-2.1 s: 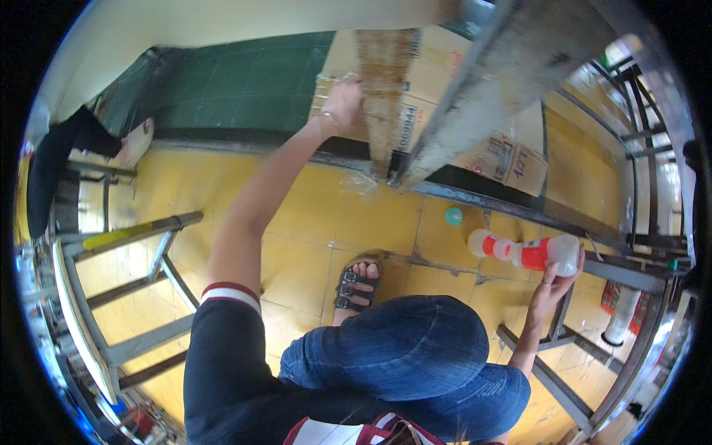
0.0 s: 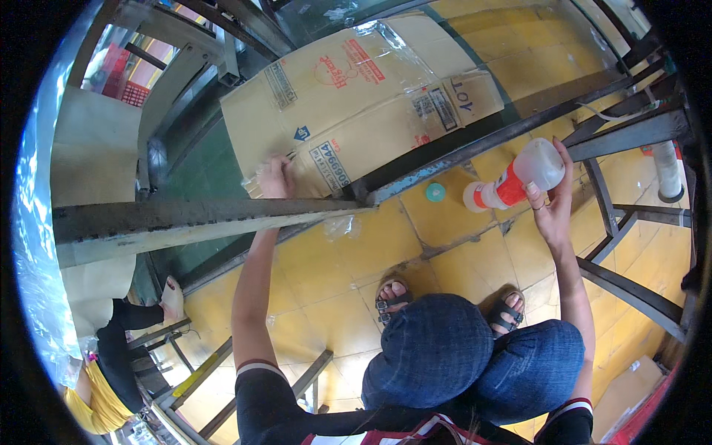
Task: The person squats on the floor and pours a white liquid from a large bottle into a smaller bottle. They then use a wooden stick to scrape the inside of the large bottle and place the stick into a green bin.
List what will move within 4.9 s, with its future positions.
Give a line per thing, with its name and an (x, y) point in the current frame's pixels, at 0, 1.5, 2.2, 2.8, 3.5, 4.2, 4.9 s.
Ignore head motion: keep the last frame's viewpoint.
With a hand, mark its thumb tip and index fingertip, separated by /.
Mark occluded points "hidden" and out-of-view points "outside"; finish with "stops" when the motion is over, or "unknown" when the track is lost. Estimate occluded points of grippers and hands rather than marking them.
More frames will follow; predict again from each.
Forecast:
large translucent bottle with red hazard label: (527, 174) (546, 163) (554, 159) (550, 163) (541, 160) (547, 163) (550, 160)
ragged brown cardboard strip: hidden hidden hidden (257, 217) (326, 239) (403, 262) (427, 214)
left hand: (291, 163)/(287, 161) (230, 170)/(234, 174) (271, 191)/(264, 183) (259, 201)/(254, 202) (281, 196)/(274, 191) (402, 266)/(396, 262) (430, 215)/(434, 208)
right hand: (528, 185)/(555, 141) (564, 163)/(568, 140) (575, 161)/(575, 142) (568, 163)/(571, 140) (559, 158)/(561, 137) (570, 157)/(562, 139) (574, 155)/(562, 139)

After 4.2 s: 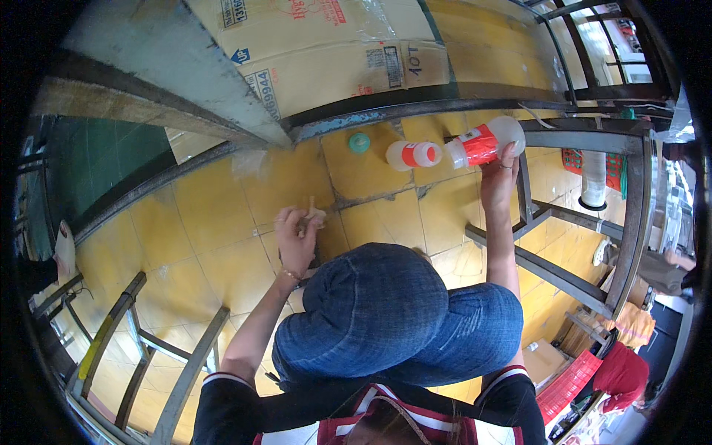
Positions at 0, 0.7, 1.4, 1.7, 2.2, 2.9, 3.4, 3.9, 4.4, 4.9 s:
large translucent bottle with red hazard label: (486, 144) (489, 142) (487, 141) (489, 141) (510, 148) (519, 143) (516, 143) (519, 148) (518, 141) (519, 142)
ragged brown cardboard strip: (314, 214) (347, 166) (359, 170) (367, 162) (412, 148) (447, 158) (452, 159) (460, 163) (460, 154) hidden
left hand: (312, 218)/(306, 213) (350, 168)/(355, 162) (350, 178)/(351, 163) (351, 164)/(358, 157) (400, 147)/(415, 137) (434, 167)/(434, 162) (441, 178)/(442, 170) (441, 183)/(456, 172) (448, 178)/(464, 161) (452, 174)/(463, 159)
right hand: (514, 144)/(505, 128) (517, 144)/(504, 128) (518, 141)/(500, 124) (517, 142)/(506, 126) (533, 164)/(534, 133) (547, 160)/(534, 128) (549, 155)/(528, 127) (551, 160)/(534, 130) stops

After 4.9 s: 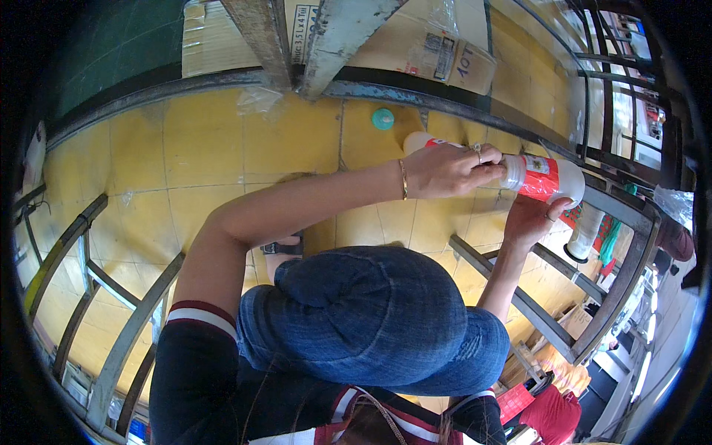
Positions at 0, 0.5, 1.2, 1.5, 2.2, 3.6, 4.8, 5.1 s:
large translucent bottle with red hazard label: (543, 178) (542, 176) (536, 162) (530, 158) (529, 161) (537, 166) stops
ragged brown cardboard strip: hidden hidden (485, 164) (474, 161) (468, 152) (493, 166) hidden hidden
left hand: (478, 186)/(495, 175) (481, 181)/(489, 169) (483, 155)/(492, 157) (470, 149)/(479, 151) (440, 149)/(458, 142) (460, 178)/(483, 170) (469, 174)/(492, 159) (465, 173)/(495, 163)
right hand: (571, 205)/(559, 169) (569, 201)/(560, 166) (563, 185)/(554, 151) (556, 178)/(546, 145) (557, 177)/(543, 147) (567, 187)/(553, 155) stops

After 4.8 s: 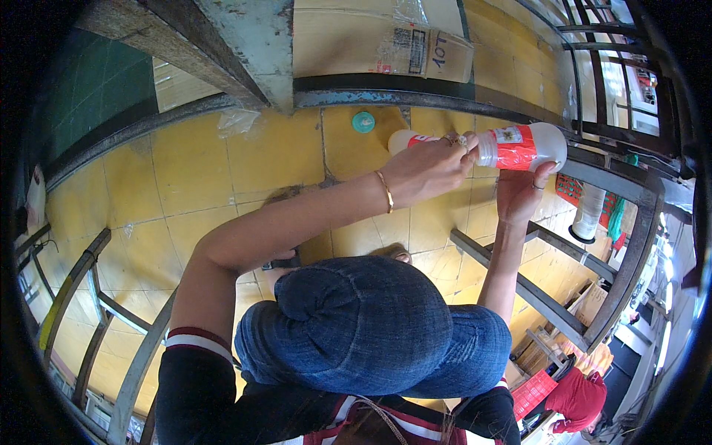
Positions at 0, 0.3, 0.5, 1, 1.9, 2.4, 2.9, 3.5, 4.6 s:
large translucent bottle with red hazard label: (523, 147) (528, 147) (524, 146) (520, 149) (511, 142) (518, 160) (642, 249) hidden (648, 269)
ragged brown cardboard strip: hidden hidden hidden (477, 170) (445, 178) (456, 92) (523, 156) hidden hidden
left hand: (454, 168)/(476, 149) (449, 167)/(480, 153) (458, 157)/(482, 149) (474, 172)/(482, 178) (428, 172)/(433, 180) (436, 99)/(441, 103) (517, 165)/(499, 159) unknown
right hand: (556, 167)/(539, 133) (561, 166)/(544, 133) (557, 164)/(540, 132) (551, 160)/(529, 129) (550, 151)/(528, 128) (554, 163)/(536, 136) (652, 263)/(638, 219) unknown

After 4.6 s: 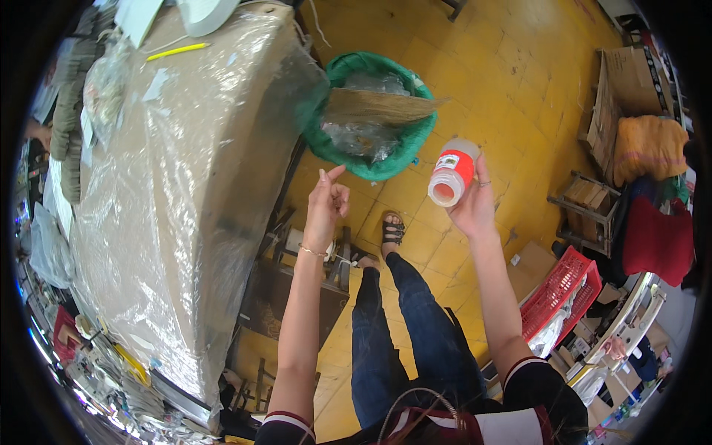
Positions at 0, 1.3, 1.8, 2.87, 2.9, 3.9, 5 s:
large translucent bottle with red hazard label: (454, 171) (376, 147) (383, 148) (379, 128) (387, 115) (396, 111) (407, 84)
folded brown cardboard strip: hidden hidden hidden hidden hidden (365, 138) (345, 130)
left hand: (320, 171)/(346, 177) (349, 147)/(351, 132) (344, 127)/(343, 113) (269, 147)/(284, 142) (272, 152)/(289, 148) (356, 141)/(359, 136) (339, 135)/(340, 127)
right hand: (484, 157)/(452, 154) (371, 130)/(359, 122) (375, 134)/(365, 135) (378, 108)/(362, 105) (389, 91)/(368, 94) (388, 74)/(364, 110) (416, 50)/(396, 68)

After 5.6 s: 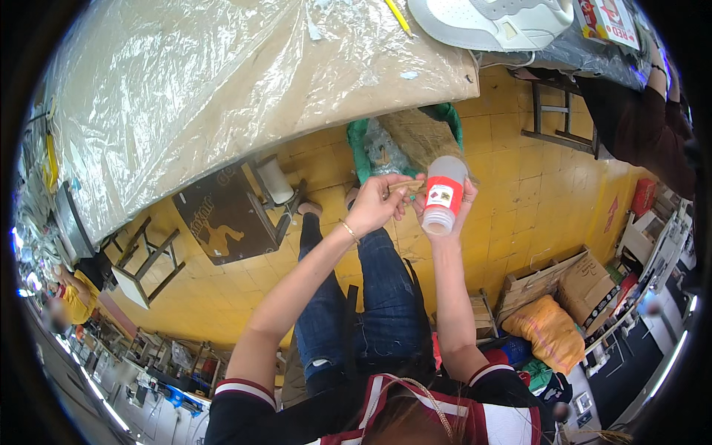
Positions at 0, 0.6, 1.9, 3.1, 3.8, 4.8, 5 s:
large translucent bottle with red hazard label: (444, 195) (435, 200) (461, 169) (460, 172) (475, 162) (484, 203) (488, 207)
folded brown cardboard strip: (405, 186) (403, 197) (411, 170) (405, 185) (425, 190) (406, 248) hidden
left hand: (407, 189)/(414, 181) (400, 203)/(398, 197) (395, 186)/(395, 173) (390, 204)/(406, 185) (419, 198)/(425, 187) (394, 234)/(417, 231) (403, 249)/(418, 241)
right hand: (473, 177)/(435, 168) (459, 176)/(424, 171) (491, 157)/(457, 151) (491, 162)/(473, 154) (507, 154)/(492, 141) (551, 261)/(513, 137) (537, 242)/(519, 143)

